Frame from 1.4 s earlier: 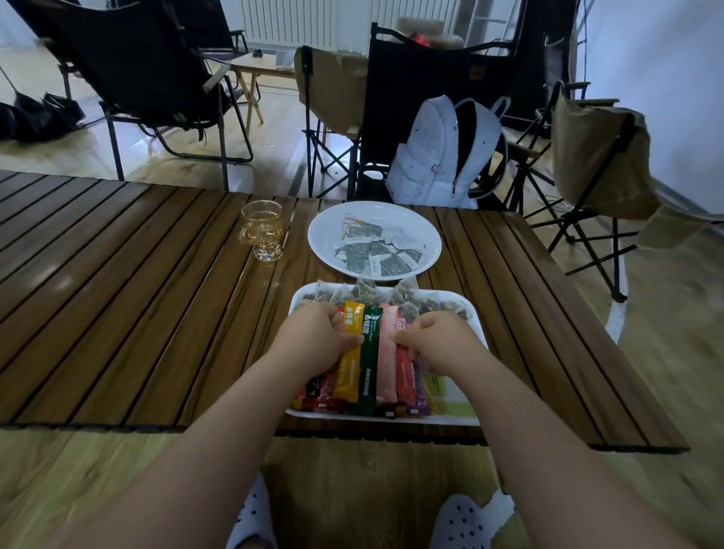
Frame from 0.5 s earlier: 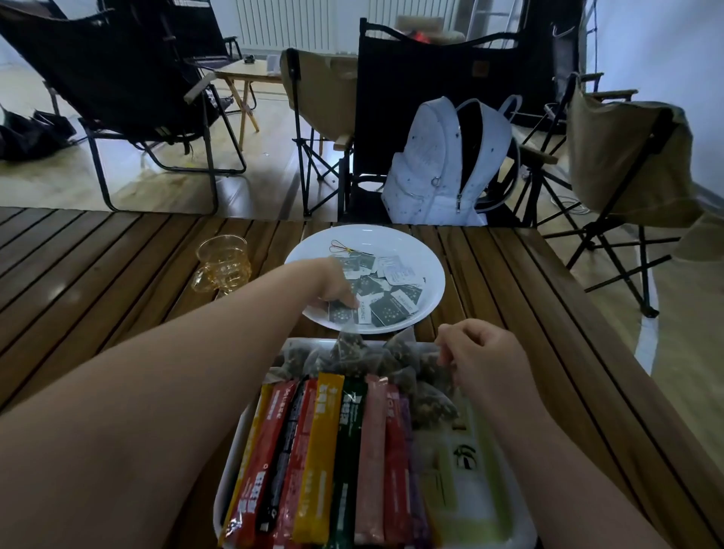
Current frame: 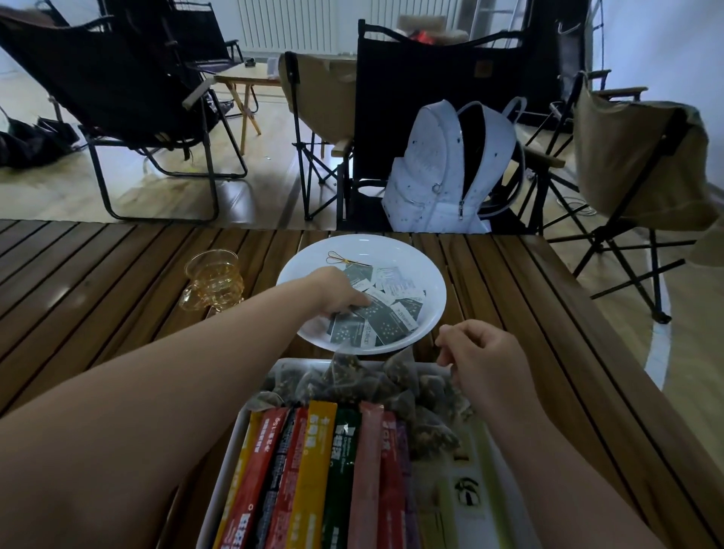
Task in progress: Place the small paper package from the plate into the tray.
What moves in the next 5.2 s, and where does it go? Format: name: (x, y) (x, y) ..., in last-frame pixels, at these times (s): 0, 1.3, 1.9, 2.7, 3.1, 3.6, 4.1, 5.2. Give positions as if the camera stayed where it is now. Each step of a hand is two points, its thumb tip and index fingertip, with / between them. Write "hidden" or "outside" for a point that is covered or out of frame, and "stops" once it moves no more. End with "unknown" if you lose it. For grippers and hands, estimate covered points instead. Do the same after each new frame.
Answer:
bunch of grey-green paper packets: (360, 308) (361, 309) (336, 316) (364, 413) (366, 396) (361, 399) (358, 397) (374, 424)
grey-green paper packet: hidden hidden hidden (514, 490) (483, 499) (464, 478) (464, 477) (488, 501)
left hand: (371, 300)/(346, 309) (367, 322)/(354, 299) (347, 326)/(346, 301) (386, 421)/(382, 374) (388, 399)/(386, 359) (380, 403)/(379, 359) (375, 401)/(372, 358) (391, 442)/(399, 395)
right hand: (444, 329)/(441, 356) (454, 344)/(445, 365) (456, 373)/(446, 394) (520, 476)/(528, 478) (485, 463)/(529, 490) (436, 507)/(461, 516) (457, 502)/(470, 516) (477, 406)/(478, 450)

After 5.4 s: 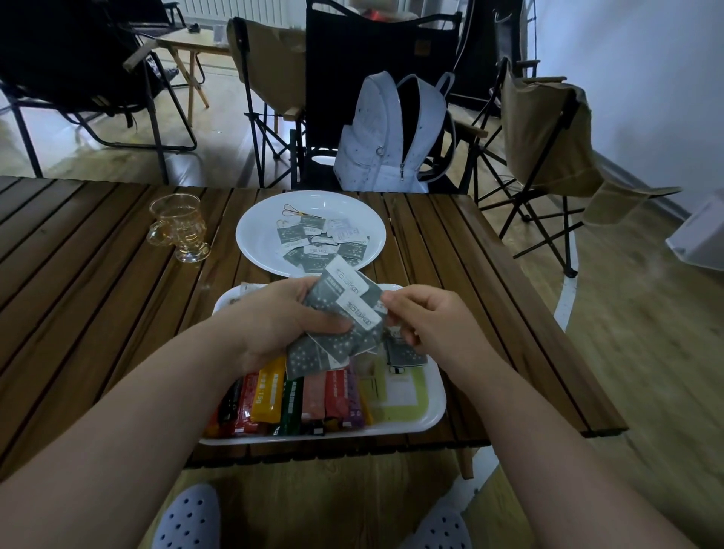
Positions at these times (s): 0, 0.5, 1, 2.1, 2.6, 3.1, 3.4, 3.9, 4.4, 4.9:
bunch of grey-green paper packets: (335, 315) (326, 308) (316, 305) (313, 312) (316, 304) (302, 298) (302, 299) (311, 305) (330, 319) (320, 306)
grey-green paper packet: hidden (406, 321) (401, 341) (397, 351) stops
grey-green paper packet: hidden hidden hidden hidden (386, 319) (372, 375) stops
left hand: (346, 331)/(362, 304) (341, 320)/(348, 292) (331, 315)/(337, 289) (323, 329)/(341, 305) (327, 318)/(340, 295) (313, 306)/(321, 282) (313, 307)/(321, 283) (319, 313)/(330, 289) (343, 335)/(357, 307) (326, 301)/(334, 286)
right hand: (386, 292)/(382, 314) (418, 299)/(413, 303) (407, 328)/(412, 311) (375, 297)/(367, 315) (398, 300)/(393, 309) (376, 375)/(379, 368) (372, 373)/(389, 372) (377, 328)/(387, 349) (365, 303)/(369, 315) (437, 322)/(432, 324)

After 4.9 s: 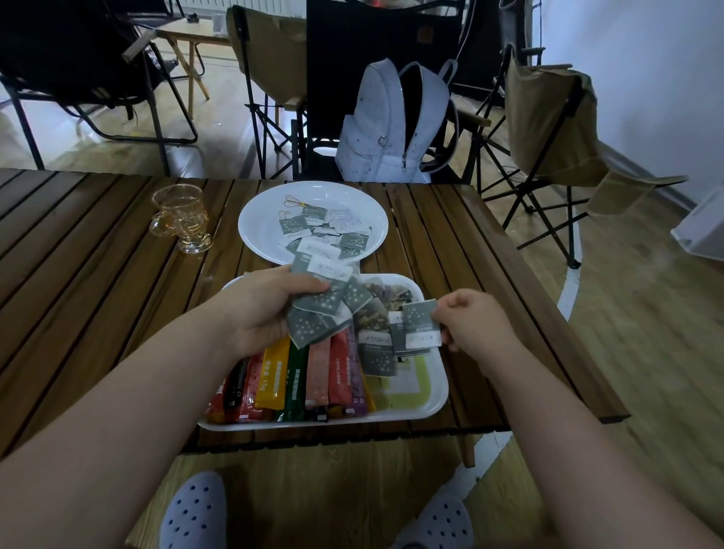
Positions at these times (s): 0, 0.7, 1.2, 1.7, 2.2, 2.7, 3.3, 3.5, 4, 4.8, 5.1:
bunch of grey-green paper packets: (322, 294) (330, 301) (337, 305) (322, 296) (326, 307) (328, 320) (320, 290) (331, 286) (327, 283) (339, 299) (335, 301)
grey-green paper packet: (421, 325) (407, 341) (407, 341) (407, 341) (407, 341) (407, 341) hidden hidden hidden hidden hidden
grey-green paper packet: hidden (355, 299) (363, 301) (385, 344) (377, 352) stops
grey-green paper packet: hidden hidden hidden hidden (330, 276) (407, 301) hidden hidden hidden hidden hidden
grey-green paper packet: hidden hidden hidden hidden (316, 333) (321, 337) (315, 310) (327, 311) (398, 331) (408, 339) hidden
grey-green paper packet: hidden hidden hidden hidden hidden hidden hidden hidden hidden (375, 289) (406, 326)
left hand: (328, 290)/(336, 275) (344, 303)/(351, 285) (350, 308)/(358, 288) (323, 294)/(333, 279) (331, 306)/(342, 295) (327, 310)/(339, 299) (316, 275)/(317, 264) (328, 270)/(326, 258) (325, 272)/(325, 259) (345, 289)/(353, 276) (334, 302)/(349, 283)
right hand: (439, 311)/(435, 314) (368, 296)/(372, 307) (374, 291)/(379, 289) (395, 330)/(398, 327) (381, 283)/(385, 308) (421, 285)/(416, 289) (364, 285)/(365, 316) (346, 298)/(355, 320) (408, 315)/(406, 319) (392, 287)/(388, 294) (419, 329)/(420, 328)

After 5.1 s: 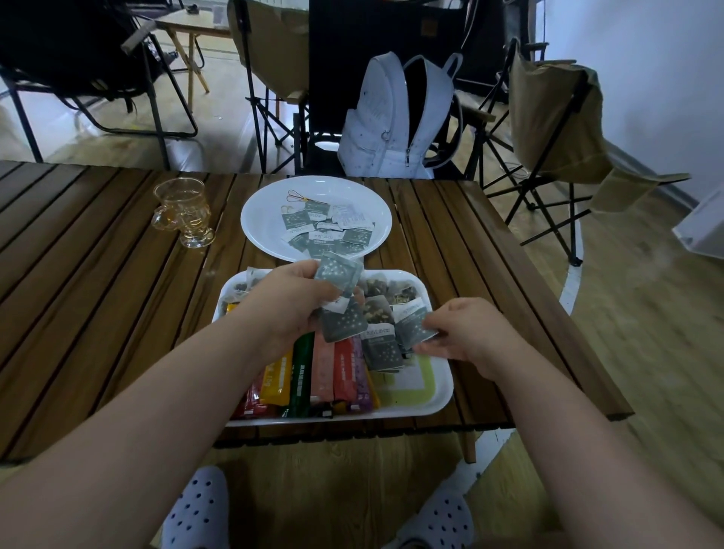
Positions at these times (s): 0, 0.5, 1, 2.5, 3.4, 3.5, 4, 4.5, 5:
grey-green paper packet: (337, 281) (354, 283) (407, 302) (411, 321) stops
grey-green paper packet: (343, 320) (337, 325) (348, 323) (428, 373) stops
small bunch of grey-green paper packets: hidden hidden hidden (323, 241) (323, 241) (323, 241) (319, 236) (327, 235) (305, 221)
left hand: (339, 298)/(354, 278) (352, 298)/(353, 280) (352, 315)/(361, 299) (378, 294)/(384, 292) (330, 252)/(309, 214) (334, 255)/(317, 222) (318, 239)/(303, 240) (333, 236)/(316, 234) (309, 220)/(304, 217)
right hand: (424, 326)/(425, 324) (410, 288)/(424, 308) (418, 284)/(411, 294) (435, 363)/(445, 375) (391, 270)/(394, 288) (391, 267)/(393, 283) (387, 256)/(390, 274) (395, 244)/(399, 263) (400, 248)/(401, 267)

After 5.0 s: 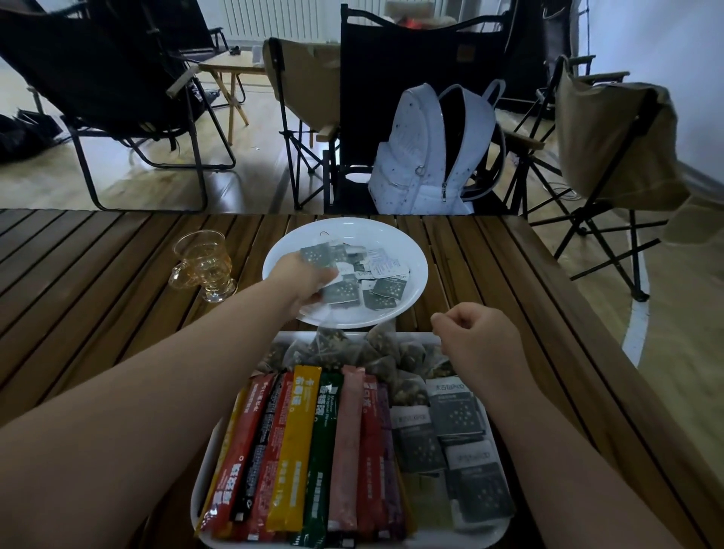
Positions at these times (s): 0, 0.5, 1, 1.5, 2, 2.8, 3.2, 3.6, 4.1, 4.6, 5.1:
small bunch of grey-green paper packets: (330, 275) (394, 371) (338, 398) (364, 384) (373, 393) (405, 398) hidden hidden hidden hidden hidden
grey-green paper packet: hidden (423, 364) (455, 507) (427, 527) (427, 527) (427, 527) hidden hidden hidden hidden hidden
grey-green paper packet: hidden hidden hidden (386, 398) (435, 410) (460, 490) stops
grey-green paper packet: hidden hidden hidden hidden hidden (419, 423) (438, 415) (425, 419) (415, 422) stops
grey-green paper packet: hidden hidden (316, 371) (343, 359) (367, 369) (396, 367) (376, 354) (392, 364) (437, 395) (461, 433) (461, 433)
left hand: (335, 273)/(329, 269) (398, 372)/(411, 353) (341, 405)/(351, 373) (365, 393)/(375, 356) (380, 403)/(395, 375) (406, 401)/(405, 373) (378, 357)/(391, 364) (392, 371)/(395, 372) (417, 400)/(409, 394) (356, 332)/(369, 331) (377, 313)/(399, 256)
right hand: (438, 315)/(440, 339) (436, 329)/(424, 340) (451, 451)/(461, 455) (422, 438)/(452, 436) (442, 385)/(449, 395) (430, 409)/(432, 425) (451, 406)/(451, 408) (433, 412)/(437, 397) (455, 386)/(453, 396) (461, 379)/(466, 378) (451, 344)/(448, 347)

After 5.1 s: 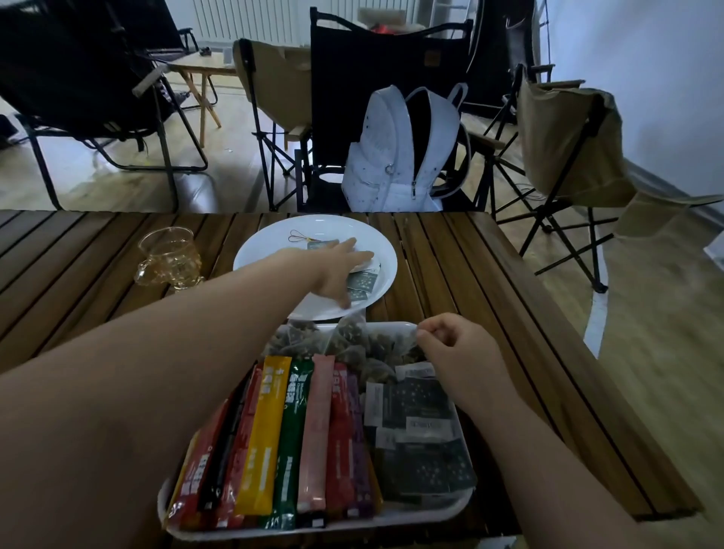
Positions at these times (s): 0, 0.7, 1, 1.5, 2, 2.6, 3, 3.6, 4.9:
bunch of white-backed paper packets: (361, 278) (366, 266) (351, 236) (354, 379) (300, 421) (285, 385) (306, 402) (312, 388) (320, 391)
grey-green paper packet: hidden hidden hidden (394, 343) (403, 366) (389, 446) stops
grey-green paper packet: hidden hidden hidden hidden hidden hidden (372, 370) (435, 390) (422, 405)
left hand: (349, 306)/(369, 250) (356, 275)/(372, 254) (344, 242)/(354, 228) (345, 348)/(347, 313) (329, 377)/(330, 350) (301, 345)/(302, 320) (352, 365)/(348, 327) (332, 354)/(325, 334) (337, 366)/(331, 332)
right hand: (418, 330)/(415, 333) (417, 312)/(411, 310) (425, 316)/(416, 314) (407, 320)/(401, 348) (431, 343)/(433, 352) (383, 395)/(376, 399) (387, 354)/(385, 374) (428, 364)/(435, 370) (434, 377)/(444, 392)

